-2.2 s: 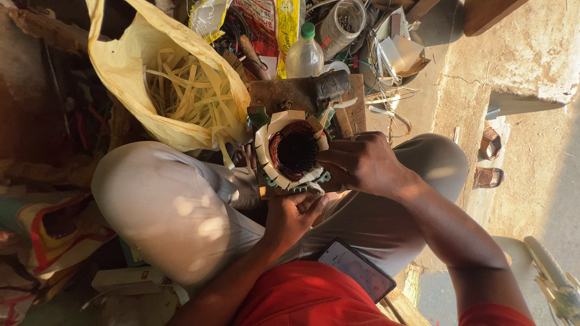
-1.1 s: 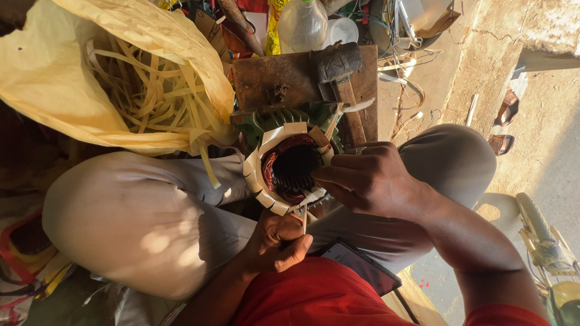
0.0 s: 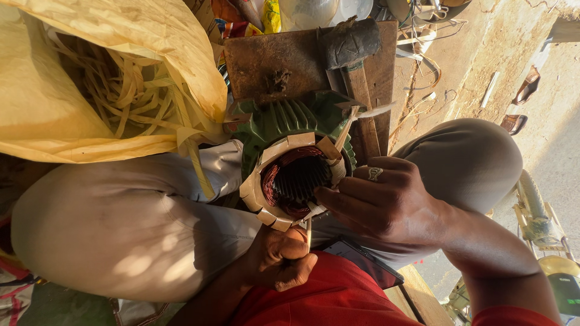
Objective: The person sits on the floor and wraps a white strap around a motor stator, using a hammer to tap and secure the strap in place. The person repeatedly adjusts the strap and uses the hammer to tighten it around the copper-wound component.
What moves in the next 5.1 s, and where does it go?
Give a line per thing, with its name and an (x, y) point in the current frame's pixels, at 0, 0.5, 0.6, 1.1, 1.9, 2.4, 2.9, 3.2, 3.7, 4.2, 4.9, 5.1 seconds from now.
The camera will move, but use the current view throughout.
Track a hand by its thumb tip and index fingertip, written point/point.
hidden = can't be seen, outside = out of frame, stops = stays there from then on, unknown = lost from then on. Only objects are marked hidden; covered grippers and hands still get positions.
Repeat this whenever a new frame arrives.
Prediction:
white cloth strap: (308, 228) (307, 230) (307, 229) (312, 215) (317, 212) (328, 202) (252, 254) (215, 323) (331, 179) (313, 173) (302, 181) (307, 184)
copper-wound motor stator in green housing: (297, 175) (296, 176) (296, 176) (292, 165) (301, 160) (309, 175) (313, 173) (333, 269) stops
left hand: (313, 262)/(296, 260) (313, 263)/(309, 251) (309, 258)/(305, 230) (323, 243)/(294, 258) (291, 210)/(280, 205) (203, 265)/(192, 262) outside outside/(21, 322) (317, 215)/(316, 194) (314, 210)/(300, 182) (308, 214)/(293, 189) (310, 217)/(296, 186)
right hand: (328, 206)/(319, 191) (322, 220)/(314, 211) (326, 220)/(317, 203) (319, 179)/(316, 170) (317, 180)/(312, 172) (332, 195)/(323, 186) (340, 205)/(335, 193) outside (329, 209)/(339, 147) (323, 214)/(323, 200) (329, 202)/(352, 200) (329, 203)/(357, 207)

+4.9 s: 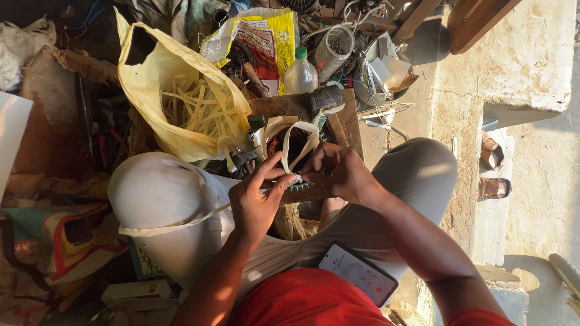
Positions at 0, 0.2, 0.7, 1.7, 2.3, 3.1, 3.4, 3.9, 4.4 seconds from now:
white cloth strap: (286, 156) (289, 157) (289, 157) (291, 159) (292, 158) (299, 158) (298, 167) (301, 178) (302, 176)
left hand: (292, 179)/(279, 153) (294, 180)/(281, 152) (295, 177)/(278, 148) (299, 180)/(280, 150) (286, 171)/(271, 146) (299, 181)/(282, 146) (301, 195)/(291, 160) (304, 187)/(293, 162) (298, 193)/(295, 185)
right hand: (308, 177)/(322, 172) (308, 177)/(325, 174) (305, 178)/(299, 170) (308, 178)/(302, 166) (305, 179)/(300, 172) (313, 177)/(309, 173) (312, 189)/(310, 183) (312, 184)/(304, 173) (318, 192)/(314, 182)

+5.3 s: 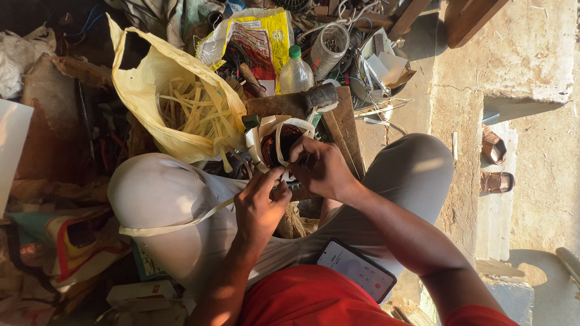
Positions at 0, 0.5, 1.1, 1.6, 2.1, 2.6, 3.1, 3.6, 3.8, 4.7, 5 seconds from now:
white cloth strap: (280, 156) (287, 165) stops
left hand: (281, 184)/(280, 168) (264, 162)/(242, 144) (260, 148)/(255, 143) (263, 142)/(257, 135) (265, 143)/(261, 134) (268, 146)/(264, 141) (267, 150)/(241, 116) (265, 148)/(245, 119) (271, 144)/(260, 133) (273, 135)/(268, 131) (271, 136)/(270, 131)
right hand: (291, 170)/(295, 163) (294, 168)/(299, 159) (267, 128)/(264, 120) (274, 128)/(273, 123) (274, 136)/(272, 131) (270, 138)/(266, 128) (281, 139)/(270, 134) (276, 146)/(262, 139) (272, 139)/(264, 134) (282, 131)/(281, 123) (282, 133)/(281, 127)

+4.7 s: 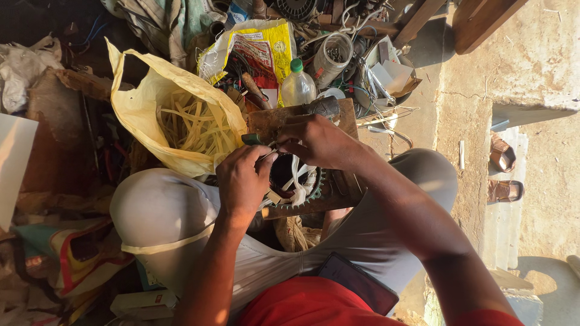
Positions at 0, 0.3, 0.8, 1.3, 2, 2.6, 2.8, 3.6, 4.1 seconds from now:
white cloth strap: (298, 188) (298, 188) (298, 188) (298, 188) (252, 224) (210, 247) (202, 247) (230, 228) (217, 232)
copper-wound motor stator in green housing: (290, 174) (290, 174) (290, 174) (290, 174) (290, 174) (286, 175) (285, 174) (284, 171) (279, 170)
left hand: (274, 155)/(268, 151) (272, 156)/(270, 151) (265, 168)/(254, 156) (279, 193)/(267, 170) (248, 216)/(246, 212) (155, 270)/(141, 255) (283, 233)/(265, 212) (288, 213)/(285, 206) (286, 207)/(286, 209)
right hand: (283, 151)/(282, 143) (283, 153)/(281, 147) (278, 167)/(261, 156) (274, 171)/(254, 155) (303, 207)/(303, 176) (291, 195)/(292, 175) (296, 193)/(297, 170) (286, 189)/(290, 174) (282, 173)/(286, 161)

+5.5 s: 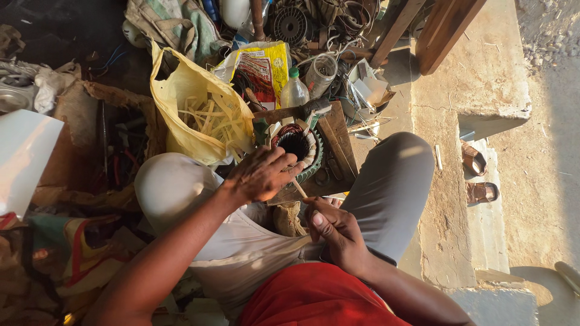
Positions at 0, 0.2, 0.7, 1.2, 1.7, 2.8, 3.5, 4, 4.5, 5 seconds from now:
white cloth strap: (300, 189) (294, 230) (315, 188) (326, 188) (306, 180) (310, 182) (309, 184) (288, 196) (282, 193) (282, 193)
wooden-handled hammer: (324, 126) (324, 126) (324, 126) (326, 101) (331, 115) (341, 96) (356, 140) (342, 82) (324, 109) (325, 107)
left hand: (283, 177)/(298, 165) (297, 200)/(297, 191) (314, 186)/(311, 187) (322, 183)/(316, 184) (309, 175)/(309, 173) (299, 163)/(307, 181) (296, 166)/(305, 186) (286, 160)/(281, 153) (278, 141)/(258, 114) (281, 136)/(274, 126)
right hand: (316, 213)/(318, 236) (315, 219)/(318, 229) (310, 135)/(313, 128) (299, 106)/(308, 89) (328, 123)/(334, 121) (345, 96)/(339, 78) (351, 146)/(347, 137) (341, 85)/(346, 79) (322, 121)/(326, 111) (321, 124)/(325, 103)

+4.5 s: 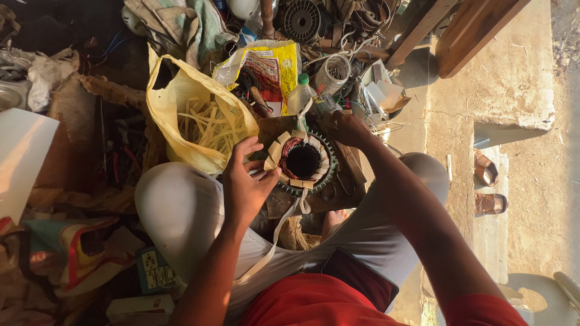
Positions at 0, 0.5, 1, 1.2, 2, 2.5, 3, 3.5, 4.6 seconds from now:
copper-wound motor stator in green housing: (302, 161) (302, 161) (302, 161) (302, 161) (304, 148) (305, 152) stops
left hand: (279, 170)/(258, 139) (283, 163)/(275, 150) (290, 170)/(274, 148) (282, 165)/(272, 151) (281, 161)/(273, 149) (282, 164)/(271, 150) (286, 163)/(270, 145) (282, 168)/(276, 158) (279, 164)/(272, 159)
right hand: (328, 131)/(333, 119) (328, 135)/(333, 112) (340, 150)/(341, 124) (336, 151)/(341, 126) (286, 179)/(287, 167) (288, 180)/(290, 173) (291, 181)/(292, 170) (292, 185)/(295, 177) (288, 180)/(287, 172)

